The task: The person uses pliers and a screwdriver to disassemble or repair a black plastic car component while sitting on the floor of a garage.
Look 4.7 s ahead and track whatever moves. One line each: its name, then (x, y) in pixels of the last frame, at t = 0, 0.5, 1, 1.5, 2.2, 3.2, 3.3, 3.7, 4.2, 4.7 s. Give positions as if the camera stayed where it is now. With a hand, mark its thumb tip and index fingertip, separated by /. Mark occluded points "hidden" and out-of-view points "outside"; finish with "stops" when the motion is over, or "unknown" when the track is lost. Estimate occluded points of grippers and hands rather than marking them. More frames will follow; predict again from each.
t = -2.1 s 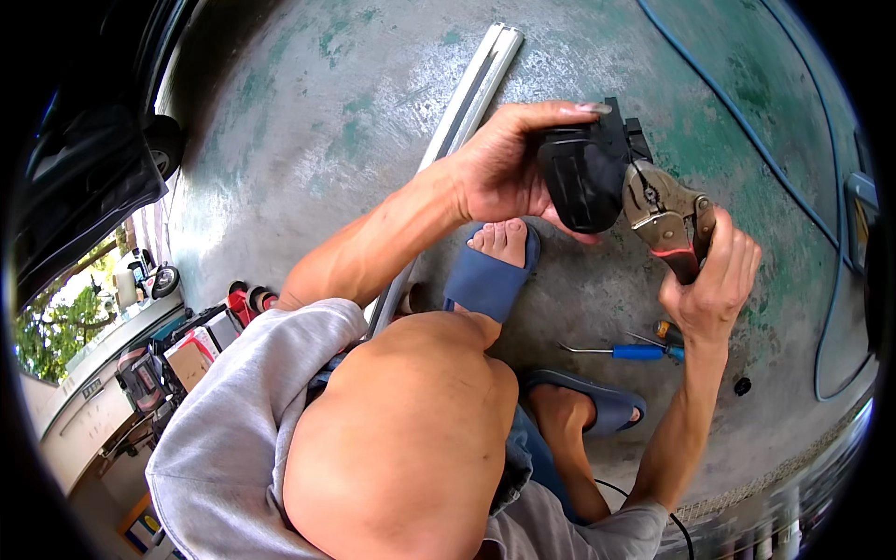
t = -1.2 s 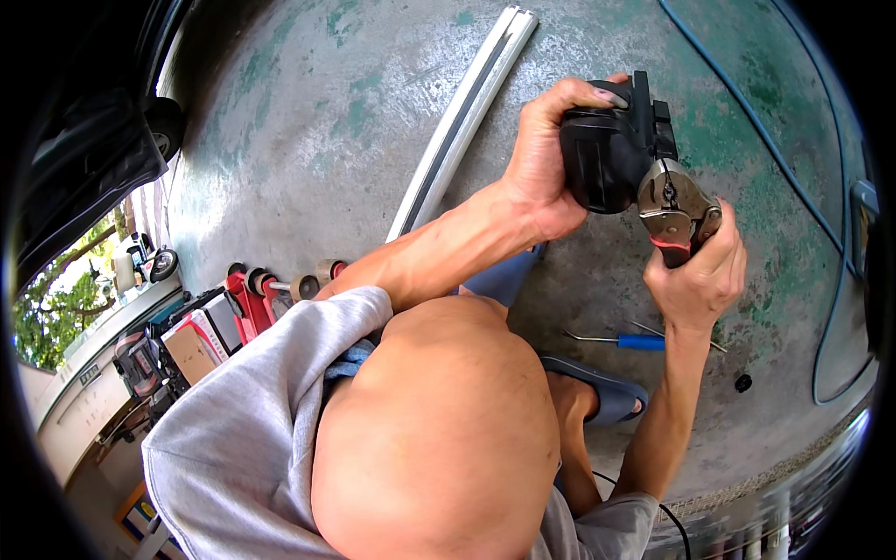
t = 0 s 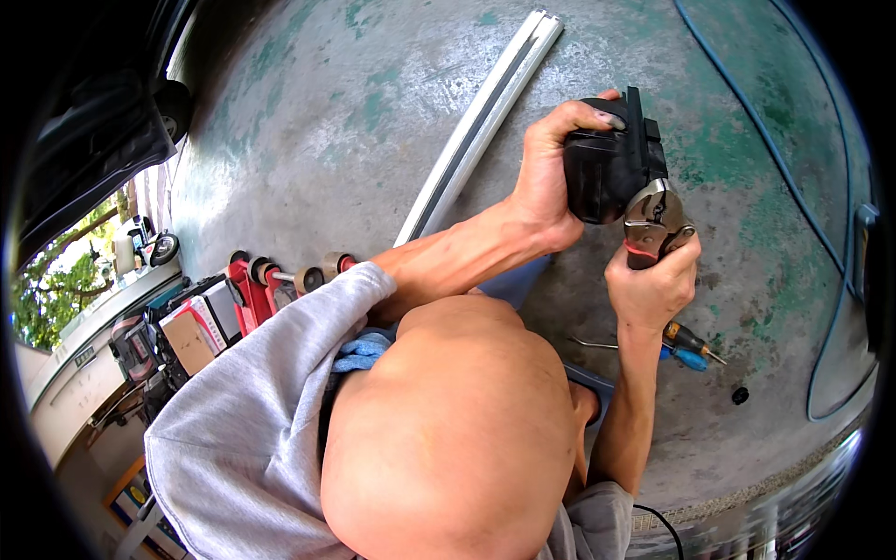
black plastic car component: (613, 158) (604, 161) (586, 154) (593, 123) (609, 125) (597, 119) (599, 120) (634, 137) (642, 124) (616, 165)
locking pliers with red and black grip: (654, 228) (643, 223) (625, 215) (642, 229) (683, 257) (670, 190) (678, 181) (700, 196) (698, 181) (623, 266)
left hand: (595, 110)/(624, 103) (590, 112)/(613, 107) (576, 108)/(594, 106) (543, 96)/(606, 62) (543, 139)/(614, 48) (562, 66)/(607, 69) (566, 64)/(611, 71) (609, 79)/(640, 96) (627, 69)/(656, 88) (571, 111)/(655, 121)
right hand: (633, 237)/(684, 217) (623, 237)/(667, 219) (615, 235)/(657, 210) (660, 210)/(699, 192) (726, 211)/(748, 199) (666, 203)/(707, 182) (676, 201)/(720, 183) (694, 222)/(721, 202) (694, 204)/(716, 198) (620, 321)/(628, 298)

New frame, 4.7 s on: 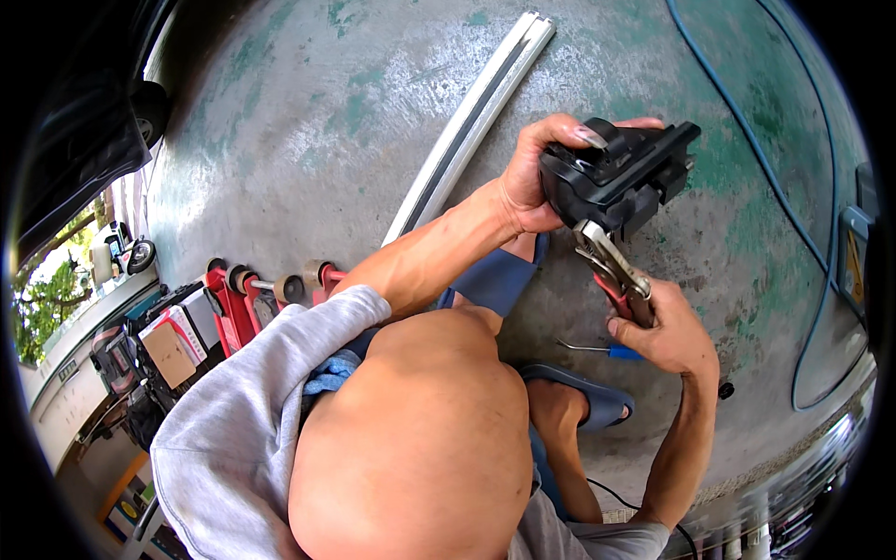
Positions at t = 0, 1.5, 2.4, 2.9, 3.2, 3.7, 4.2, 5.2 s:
black plastic car component: (616, 178) (617, 193) (615, 202) (616, 190) (601, 195) (608, 170) (642, 198) (594, 185)
locking pliers with red and black grip: (616, 274) (613, 290) (624, 294) (627, 281) (625, 276) (648, 233) (713, 230) (652, 175)
left hand: (575, 122)/(655, 134) (607, 158)/(639, 165) (622, 208)/(644, 186) (642, 215)/(645, 189) (632, 227)/(634, 194) (647, 173)/(637, 166) (651, 150)/(657, 154) (599, 135)/(605, 144)
right hand: (613, 329)/(621, 306) (615, 333)/(625, 297) (633, 331)/(645, 287) (644, 313)/(654, 270) (654, 304)/(654, 267) (673, 259)/(682, 228) (750, 187)/(763, 182) (698, 110)/(702, 117)

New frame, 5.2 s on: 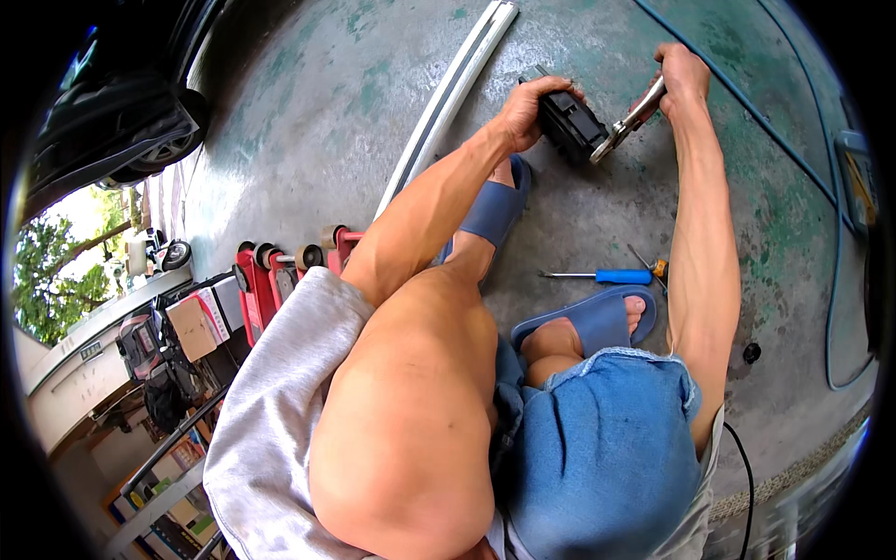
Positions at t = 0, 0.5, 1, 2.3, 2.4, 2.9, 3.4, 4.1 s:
black plastic car component: (571, 125) (548, 137) (561, 148) (563, 119) (564, 119) (572, 119) (587, 125) (594, 124)
locking pliers with red and black grip: (631, 119) (606, 125) (607, 132) (631, 95) (632, 92) (631, 84) (643, 139) (617, 196)
left hand: (565, 79)/(575, 89) (545, 107)/(546, 122) (570, 134)/(569, 144) (626, 105)/(593, 95) (622, 104)/(587, 91) (612, 90)/(585, 95) (618, 95)/(590, 88) (614, 126)/(602, 104)
right hand: (657, 51)/(663, 57) (606, 37)/(615, 51) (598, 42)/(606, 57) (630, 53)/(626, 16) (634, 49)/(631, 11) (630, 53)/(627, 7) (645, 140)/(634, 103) (606, 233)/(625, 195)

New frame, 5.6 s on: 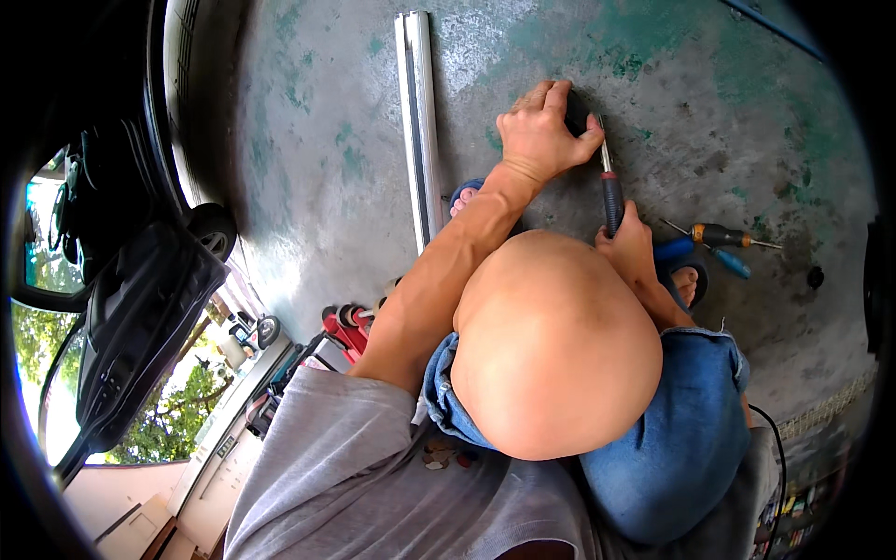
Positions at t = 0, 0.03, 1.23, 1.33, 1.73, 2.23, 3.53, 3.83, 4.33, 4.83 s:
black plastic car component: (570, 116) (570, 115) (564, 105) (565, 105) (563, 102) (564, 102) (497, 193) (510, 166) (530, 116) (561, 68)
locking pliers with red and black grip: (609, 179) (610, 179) (602, 167) (604, 168) (602, 164) (603, 165) (600, 195) (606, 168) (609, 123) (641, 81)
left hand: (588, 119)/(565, 83) (589, 118)/(565, 82) (587, 111)/(562, 75) (585, 114)/(560, 78) (584, 109)/(560, 72) (586, 112)/(558, 75) (486, 139)/(520, 145) (491, 114)/(523, 129) (497, 74)/(527, 82) (518, 20)/(529, 42)
right hand: (605, 228)/(615, 212) (605, 228)/(615, 211) (600, 221)/(612, 203) (600, 220)/(612, 203) (600, 216)/(613, 200) (601, 216)/(612, 201) (613, 230)/(617, 210) (619, 203)/(626, 185) (620, 175)/(635, 162) (650, 148)/(668, 136)

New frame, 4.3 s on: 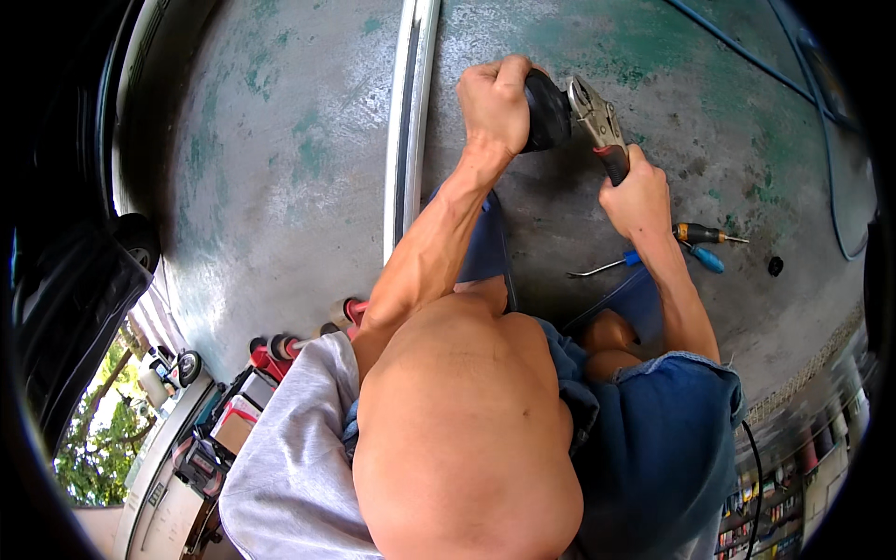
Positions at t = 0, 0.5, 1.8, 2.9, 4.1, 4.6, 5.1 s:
black plastic car component: (542, 111) (583, 67) (558, 104) (545, 100) (532, 121) (546, 155) (549, 189)
locking pliers with red and black grip: (601, 132) (640, 92) (599, 168) (571, 173) (578, 170) (628, 180) (624, 193)
left hand: (519, 63)/(540, 78) (555, 16)/(552, 41) (583, 119)/(545, 70) (566, 102)/(537, 73) (541, 59)/(546, 86) (528, 93)/(555, 108) (524, 131)/(546, 131)
right hand: (610, 180)/(623, 169) (647, 152)/(658, 143) (586, 210)/(593, 219) (572, 216)/(572, 211) (579, 221)/(589, 196) (627, 229)/(644, 198) (633, 242)/(654, 214)

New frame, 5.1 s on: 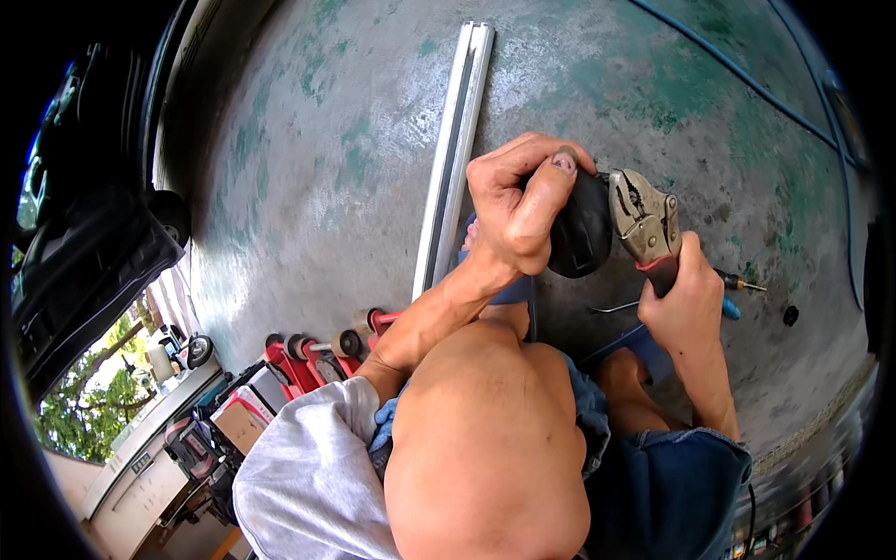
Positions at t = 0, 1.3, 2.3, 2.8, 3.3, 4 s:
black plastic car component: (578, 221) (556, 180) (532, 223) (568, 206) (560, 176) (576, 133)
locking pliers with red and black grip: (648, 234) (618, 220) (601, 278) (624, 266) (617, 239) (619, 194)
left hand: (561, 165)/(581, 167) (555, 123)/(568, 144) (552, 184)/(560, 171) (570, 169)/(572, 170) (550, 125)/(576, 132) (592, 129)/(568, 112)
right hand: (653, 282)/(673, 256) (617, 270)/(634, 257) (604, 343)/(591, 307) (607, 322)/(604, 290) (602, 288)/(598, 257) (619, 248)/(617, 234)

